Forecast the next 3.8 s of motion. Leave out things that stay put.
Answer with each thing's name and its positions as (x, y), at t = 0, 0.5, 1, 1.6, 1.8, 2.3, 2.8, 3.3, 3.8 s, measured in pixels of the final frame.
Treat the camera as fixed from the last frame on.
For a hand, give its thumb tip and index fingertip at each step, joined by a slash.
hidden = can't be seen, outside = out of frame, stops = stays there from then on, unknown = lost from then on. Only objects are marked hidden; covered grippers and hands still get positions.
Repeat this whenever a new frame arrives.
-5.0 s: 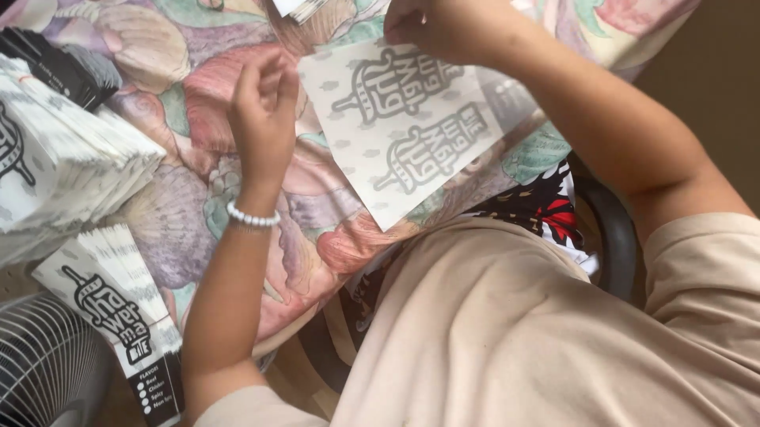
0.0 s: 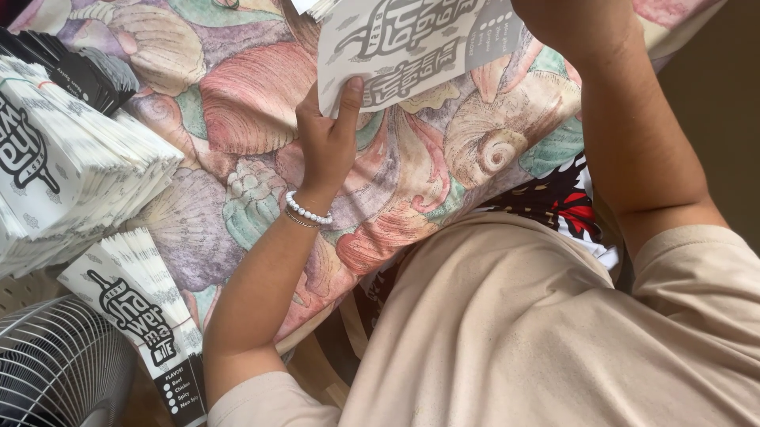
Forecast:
printed shawarma paper wrapper: (416, 50) (435, 75) (446, 115) (453, 120) (454, 119) (450, 126) (451, 124) (450, 123) (462, 112)
left hand: (358, 84)/(365, 71) (392, 116)/(393, 94) (356, 57)/(354, 25) (364, 51)/(364, 51) (369, 53)/(363, 53) (363, 59)/(363, 64) (308, 45)/(310, 66) (385, 93)/(396, 46) (381, 96)/(393, 50)

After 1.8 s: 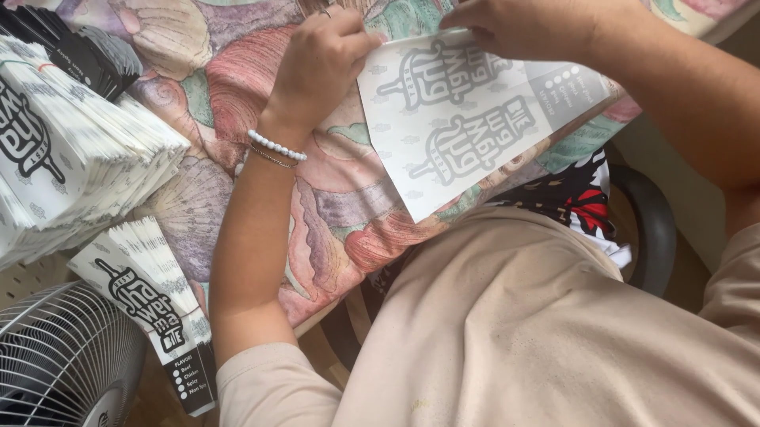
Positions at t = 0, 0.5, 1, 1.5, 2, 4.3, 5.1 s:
left hand: (383, 41)/(377, 41) (376, 48)/(376, 53) (318, 32)/(319, 54) (398, 84)/(412, 34) (393, 86)/(409, 37) (394, 76)/(439, 30) (395, 77)/(436, 28)
right hand: (471, 31)/(443, 23) (482, 33)/(431, 33) (480, 31)/(415, 36) (456, 36)/(408, 37) outside/(519, 1) (526, 27)/(497, 16) (455, 53)/(452, 42)

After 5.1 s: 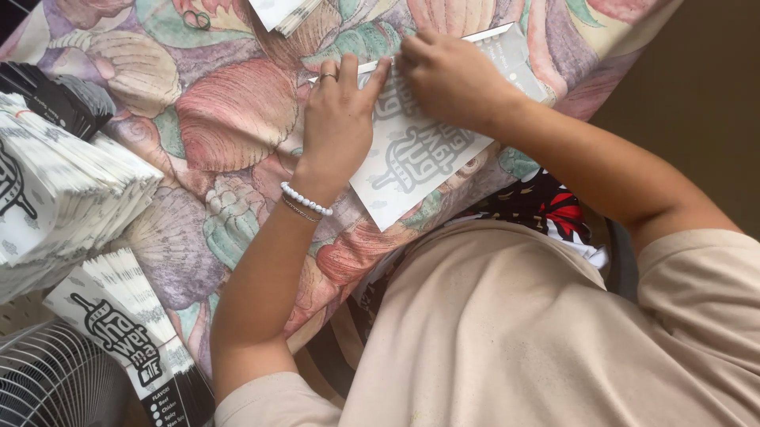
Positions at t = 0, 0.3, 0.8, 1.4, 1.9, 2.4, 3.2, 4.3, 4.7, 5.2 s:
left hand: (355, 105)/(386, 58) (336, 95)/(355, 61) (344, 103)/(371, 58) (338, 95)/(363, 61) (343, 93)/(363, 63) (351, 98)/(365, 60) (348, 89)/(358, 64) (346, 90)/(370, 59) (344, 87)/(358, 60) (354, 81)/(368, 61)
right hand: (407, 79)/(404, 69) (477, 48)/(473, 58) (398, 76)/(393, 75) (444, 57)/(443, 67) (494, 35)/(483, 43) (404, 76)/(396, 71) (390, 83)/(379, 81) (476, 46)/(472, 49) (411, 66)/(406, 75) (406, 72)/(397, 70)

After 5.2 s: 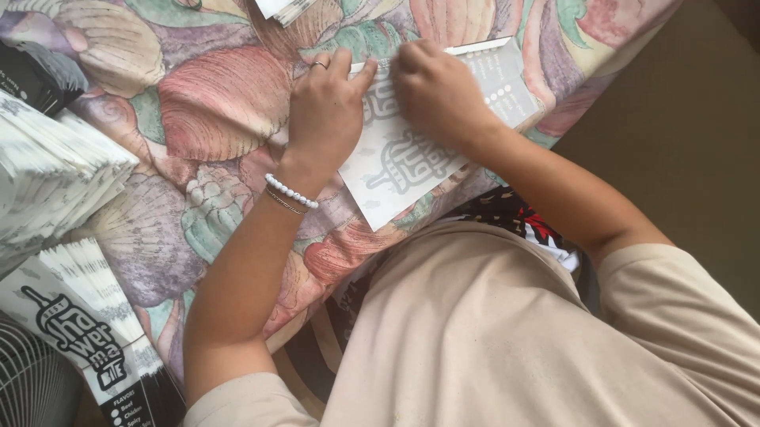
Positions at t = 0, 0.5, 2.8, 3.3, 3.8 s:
printed shawarma paper wrapper: (418, 135) (427, 129) (449, 79) (420, 79) (421, 97)
left hand: (357, 79)/(371, 59) (418, 84)/(385, 68) (349, 71)/(346, 60) (322, 78)/(325, 67) (360, 138)/(363, 130)
right hand: (407, 74)/(399, 71) (500, 47)/(495, 53) unknown

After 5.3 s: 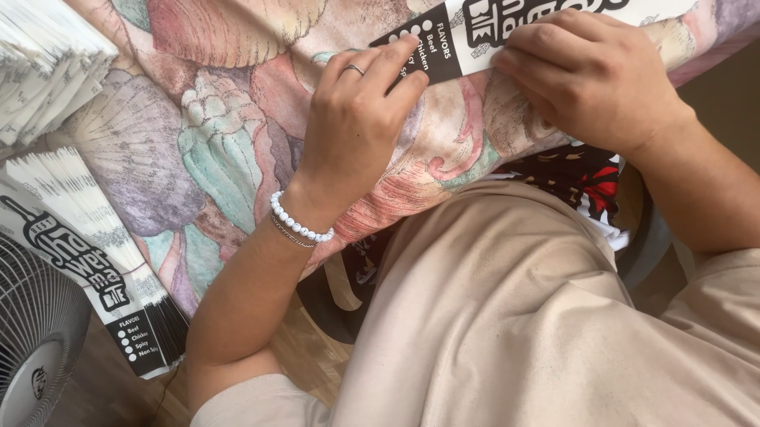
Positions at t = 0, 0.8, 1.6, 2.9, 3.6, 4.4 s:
printed shawarma paper wrapper: (505, 26) (513, 22) (523, 20) (529, 13) (525, 16) outside
left hand: (414, 81)/(420, 74) (410, 83)/(418, 74) (400, 84)/(417, 81) (390, 100)/(470, 59) (386, 84)/(427, 50) (434, 27)/outside
right hand: (507, 56)/(504, 56) (573, 37)/(564, 45) (604, 36)/(582, 36) outside/(582, 5) (627, 29)/(609, 35) outside

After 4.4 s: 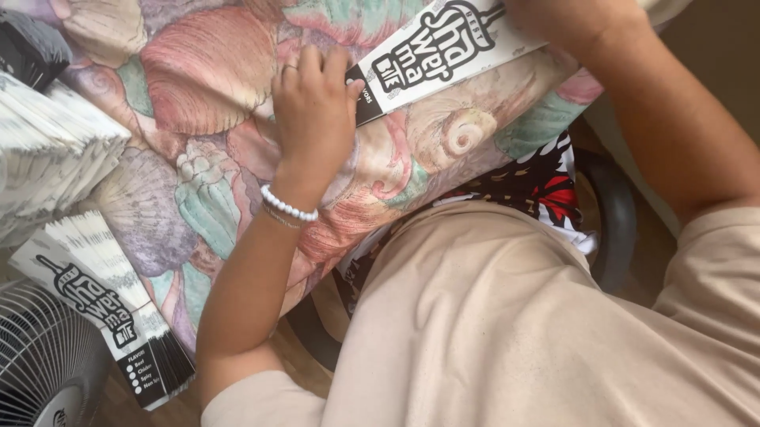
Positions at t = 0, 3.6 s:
left hand: (363, 88)/(350, 69) outside
right hand: (437, 30)/(434, 9) outside

